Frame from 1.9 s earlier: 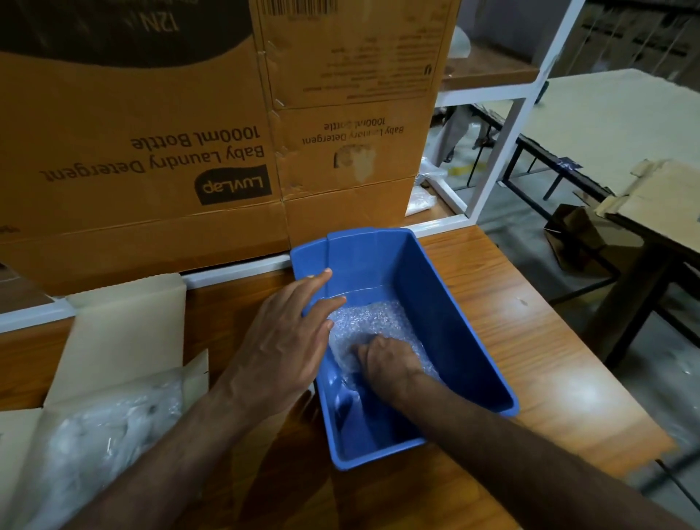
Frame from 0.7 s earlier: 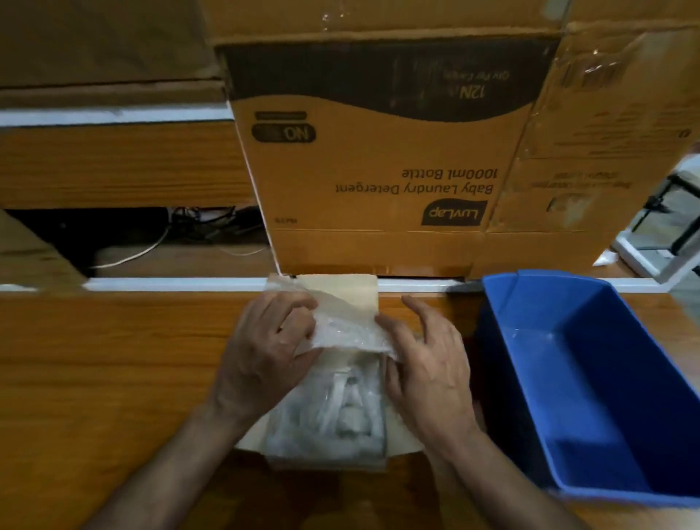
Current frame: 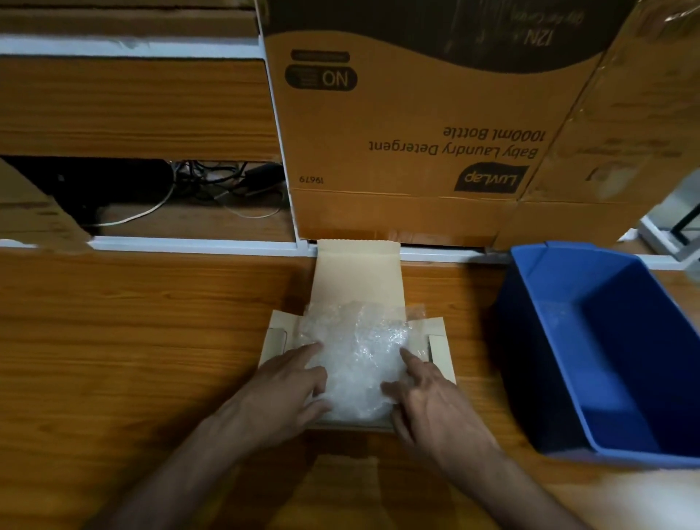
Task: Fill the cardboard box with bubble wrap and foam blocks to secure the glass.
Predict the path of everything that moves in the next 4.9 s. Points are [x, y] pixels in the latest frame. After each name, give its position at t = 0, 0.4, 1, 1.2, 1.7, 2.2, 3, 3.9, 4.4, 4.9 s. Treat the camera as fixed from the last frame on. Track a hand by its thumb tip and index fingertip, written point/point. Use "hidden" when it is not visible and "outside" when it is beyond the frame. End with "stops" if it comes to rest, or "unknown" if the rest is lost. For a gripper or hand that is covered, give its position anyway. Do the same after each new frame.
clear bubble wrap sheet: [357, 361] [358, 365] [360, 370] [357, 370] [355, 371] [357, 369] [368, 364] [378, 387] [369, 396] [368, 375]
left hand: [337, 403]/[323, 398] [337, 398]/[343, 328] [332, 412]/[343, 321] [332, 415]/[339, 323] [301, 397]/[331, 327] [308, 405]/[340, 324] [377, 390]/[366, 335] [384, 363]/[394, 343] [392, 365]/[397, 343] [368, 376]/[371, 322]
right hand: [385, 397]/[378, 376] [392, 402]/[376, 347] [398, 412]/[374, 316] [392, 409]/[376, 320] [412, 389]/[378, 321] [410, 403]/[380, 321] [397, 398]/[403, 375] [402, 439]/[397, 410] [395, 435]/[395, 397] [399, 402]/[380, 337]

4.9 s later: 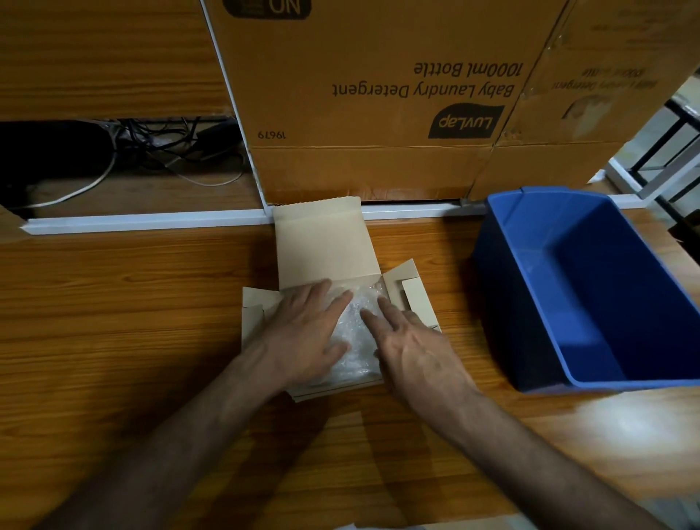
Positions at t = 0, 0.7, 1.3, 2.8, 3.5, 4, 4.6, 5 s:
clear bubble wrap sheet: [352, 339] [335, 336] [329, 338] [348, 331] [331, 331] [333, 332] [339, 327] [340, 328]
left hand: [352, 339]/[351, 285] [290, 349]/[321, 293] [294, 354]/[322, 284] [342, 350]/[342, 288] [288, 357]/[316, 287] [288, 368]/[322, 284] [324, 359]/[339, 299] [334, 368]/[338, 291]
right hand: [386, 362]/[362, 300] [393, 353]/[350, 307] [375, 368]/[328, 288] [382, 360]/[359, 286] [379, 359]/[358, 282] [353, 372]/[340, 291] [355, 362]/[346, 307] [357, 365]/[347, 310]

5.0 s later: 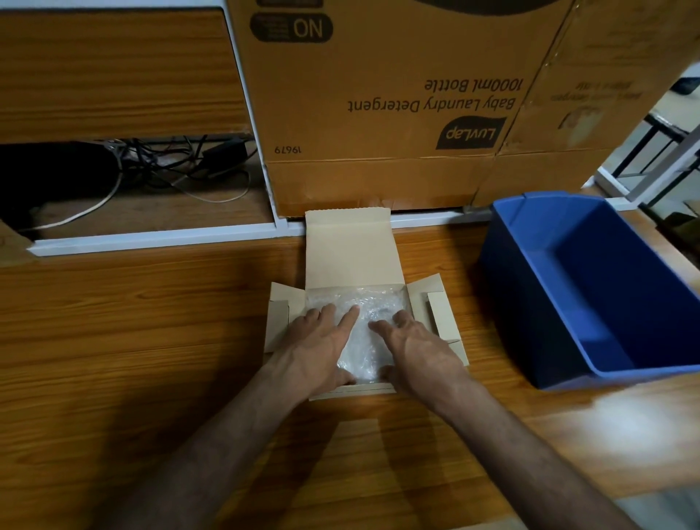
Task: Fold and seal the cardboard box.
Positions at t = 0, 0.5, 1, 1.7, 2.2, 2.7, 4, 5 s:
small tan cardboard box: [358, 328] [361, 328] [369, 329] [362, 329] [361, 327] [361, 323] [367, 347] [368, 340]
left hand: [360, 374]/[359, 298] [304, 319]/[265, 282] [333, 335]/[325, 306] [355, 347]/[343, 305] [384, 389]/[378, 334] [385, 386]/[379, 335] [338, 372]/[355, 338] [346, 387]/[341, 358]
right hand: [383, 369]/[369, 316] [427, 329]/[434, 306] [407, 333]/[419, 298] [377, 357]/[382, 326] [395, 350]/[380, 320] [380, 288]/[377, 263] [401, 393]/[422, 363] [408, 385]/[405, 344]

